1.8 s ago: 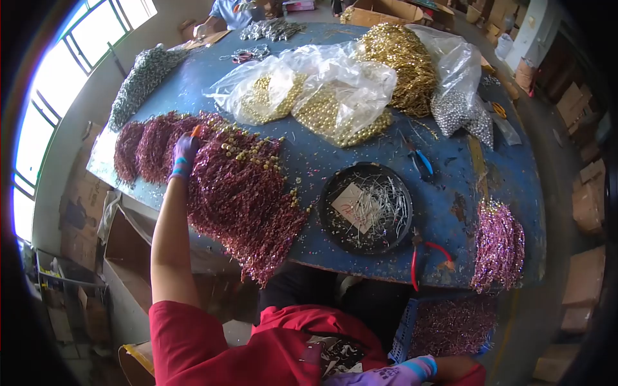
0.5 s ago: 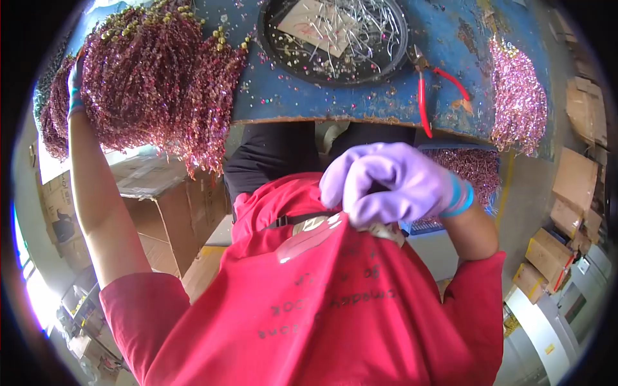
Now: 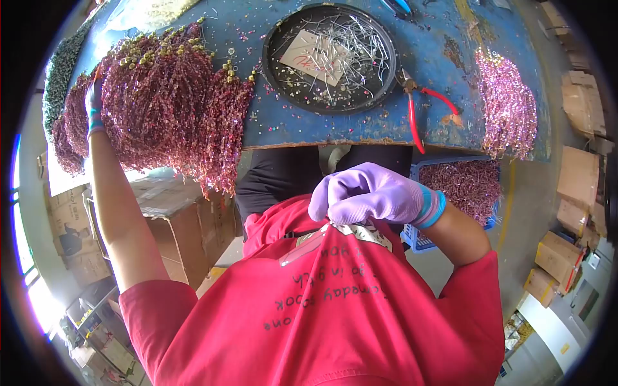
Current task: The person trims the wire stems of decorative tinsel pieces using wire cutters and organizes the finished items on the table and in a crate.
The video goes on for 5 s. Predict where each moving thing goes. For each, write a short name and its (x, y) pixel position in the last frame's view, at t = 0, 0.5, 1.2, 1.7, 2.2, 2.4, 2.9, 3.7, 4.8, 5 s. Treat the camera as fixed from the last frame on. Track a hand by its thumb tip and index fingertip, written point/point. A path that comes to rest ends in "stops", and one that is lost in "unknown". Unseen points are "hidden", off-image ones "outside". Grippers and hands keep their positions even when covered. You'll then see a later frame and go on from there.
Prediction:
red-handled wire cutters: (420, 104) (420, 104) (420, 104) (420, 104) (420, 104) (420, 104) (416, 100) (418, 102) (456, 120) (445, 120)
left hand: (99, 76)/(100, 66) (111, 76)/(107, 71) (104, 68)/(109, 78) (103, 67)/(108, 79) (110, 74)/(110, 81) (109, 72)/(109, 78) (106, 77)/(109, 67) (105, 80)/(108, 71) (238, 100)/(234, 80) (247, 96)/(235, 82)
right hand: (336, 219)/(341, 222) (328, 257)/(296, 221) (273, 311)/(221, 272) (322, 278)/(274, 227) (352, 147)/(338, 121) (405, 116)/(410, 86) (418, 107)/(439, 85) (423, 109)/(445, 86) (483, 120)/(458, 95) (476, 121)/(442, 92)

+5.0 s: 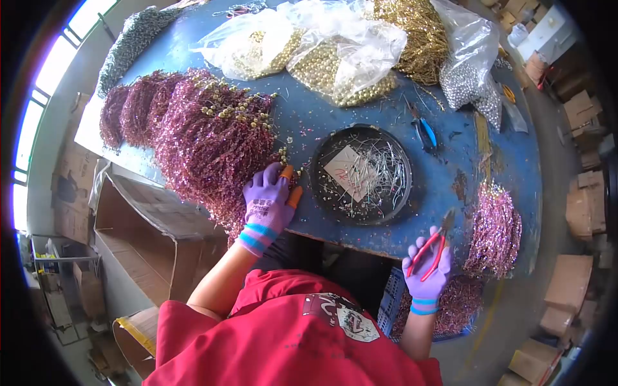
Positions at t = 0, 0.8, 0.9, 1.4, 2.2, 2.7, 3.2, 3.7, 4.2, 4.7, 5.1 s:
red-handled wire cutters: (432, 247) (339, 237) (340, 243) (370, 244) (340, 225) (368, 219) (352, 214) (366, 221) (339, 233) (340, 229) (334, 223)
pink tinsel tassel with gold bead: hidden (261, 206) (260, 207) (281, 228) (309, 235) (307, 247) (321, 254) (312, 222) (306, 215) (304, 215) (310, 215)
left hand: (294, 189)/(289, 174) (270, 182)/(265, 167) (262, 184)/(256, 166) (284, 195)/(298, 187) (307, 203)/(325, 200) (314, 219)/(330, 217) (331, 244)/(339, 246) (327, 222)/(322, 213) (318, 212)/(310, 201) (320, 213)/(309, 200) (319, 218)/(317, 201)
right hand: (454, 251)/(435, 226) (350, 251)/(352, 228) (351, 258)/(354, 234) (368, 260)/(383, 227) (350, 243)/(358, 212) (364, 238)/(375, 211) (347, 230)/(356, 202) (361, 240)/(375, 207) (348, 244)/(354, 213) (349, 242)/(355, 214) (341, 242)/(349, 216)

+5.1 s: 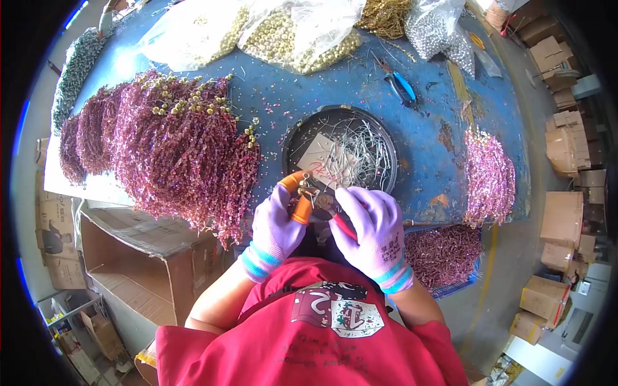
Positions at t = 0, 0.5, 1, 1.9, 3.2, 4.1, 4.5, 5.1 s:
red-handled wire cutters: (331, 206) (351, 200) (355, 205) (354, 208) (360, 184) (356, 186) (344, 187) (355, 218)
pink tinsel tassel with gold bead: (296, 199) (303, 214) (305, 230) (314, 214) (323, 215) (331, 228) (332, 227) (305, 208)
left hand: (308, 200)/(300, 181) (310, 193)/(307, 177) (304, 191)/(319, 184) (327, 201)/(318, 189) (338, 219)/(323, 181) (343, 231)/(342, 228) (345, 234)/(343, 223) (316, 205)/(311, 190)
right hand: (339, 222)/(343, 192) (353, 214)/(358, 184) (362, 220)/(358, 186) (361, 222)/(358, 190) (351, 197)/(347, 178) (345, 200)/(338, 180) (346, 199)/(326, 189) (358, 233)/(361, 203)

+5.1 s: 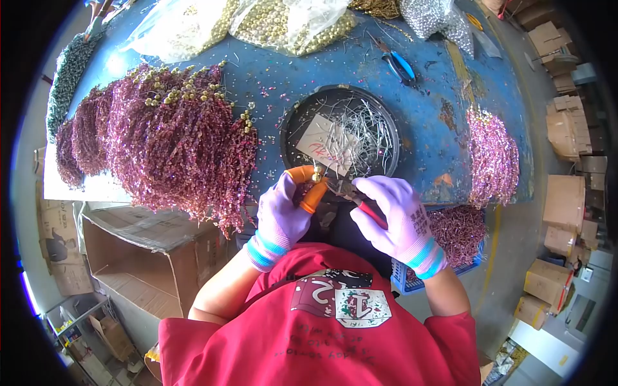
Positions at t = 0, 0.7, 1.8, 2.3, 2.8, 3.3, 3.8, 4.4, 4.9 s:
red-handled wire cutters: (358, 199) (351, 199) (359, 198) (358, 192) (366, 202) (391, 195) (355, 166) (359, 199) (383, 246)
pink tinsel tassel with gold bead: (306, 190) (309, 192) (316, 193) (316, 186) (294, 229) (290, 229) (307, 229) (326, 208) (463, 223)
left hand: (317, 187)/(311, 171) (319, 189)/(311, 174) (327, 190)/(317, 177) (327, 185)/(316, 176) (326, 204)/(331, 205) (312, 197)/(330, 205) (326, 196)/(342, 211) (335, 222)/(333, 235) (365, 258)/(367, 242)
right hand: (362, 214)/(364, 182) (353, 213)/(357, 182) (359, 212)/(362, 179) (365, 200)/(363, 178) (373, 208)/(367, 190) (382, 212)/(377, 194) (346, 182)/(339, 171) (352, 197)/(354, 181) (387, 248)/(391, 228)

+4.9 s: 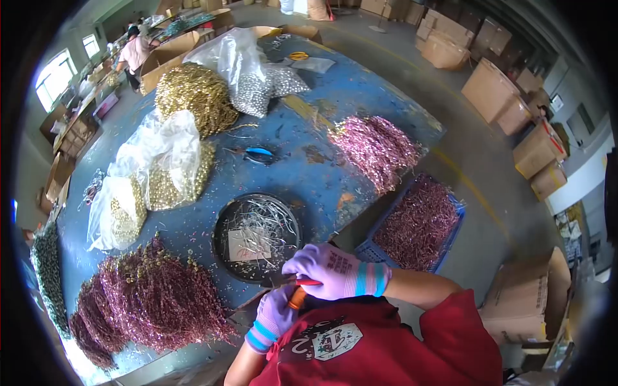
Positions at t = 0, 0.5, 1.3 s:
red-handled wire cutters: (297, 282) (461, 133) (325, 180)
pink tinsel tassel with gold bead: (341, 224) (420, 163) hidden
left hand: (306, 296)/(301, 286) (290, 290)/(291, 278) (172, 300)/(163, 290)
right hand: (303, 281)/(291, 268) (452, 140)/(451, 130) (323, 173)/(317, 162)

